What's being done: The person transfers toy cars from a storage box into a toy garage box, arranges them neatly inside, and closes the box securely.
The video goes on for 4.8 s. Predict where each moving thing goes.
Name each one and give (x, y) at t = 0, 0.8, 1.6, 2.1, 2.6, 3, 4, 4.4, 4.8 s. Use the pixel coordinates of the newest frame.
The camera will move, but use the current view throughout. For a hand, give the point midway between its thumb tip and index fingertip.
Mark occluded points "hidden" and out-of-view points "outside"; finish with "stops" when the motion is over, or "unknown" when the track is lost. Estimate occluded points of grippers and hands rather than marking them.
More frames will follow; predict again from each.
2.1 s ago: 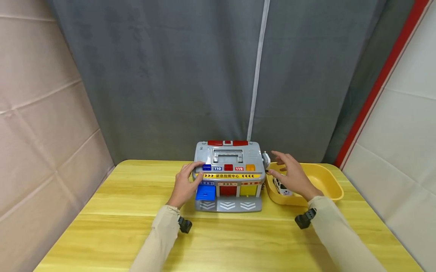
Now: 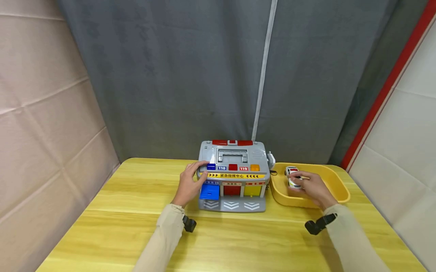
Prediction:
white toy police car: (294, 178) (287, 191) (271, 204) (255, 208) (241, 210) (228, 210) (214, 206) hidden hidden
right hand: (291, 179) (285, 196) (270, 215) (255, 220) (240, 221) (227, 221) (209, 210) (208, 206) (212, 200)

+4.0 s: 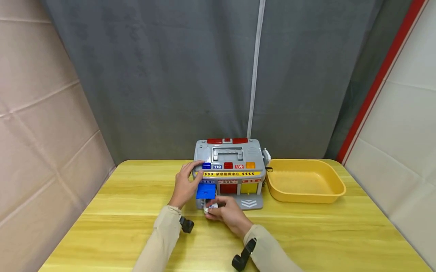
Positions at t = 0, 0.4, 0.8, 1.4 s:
right hand: (206, 209) (204, 205) (209, 199) (222, 204)

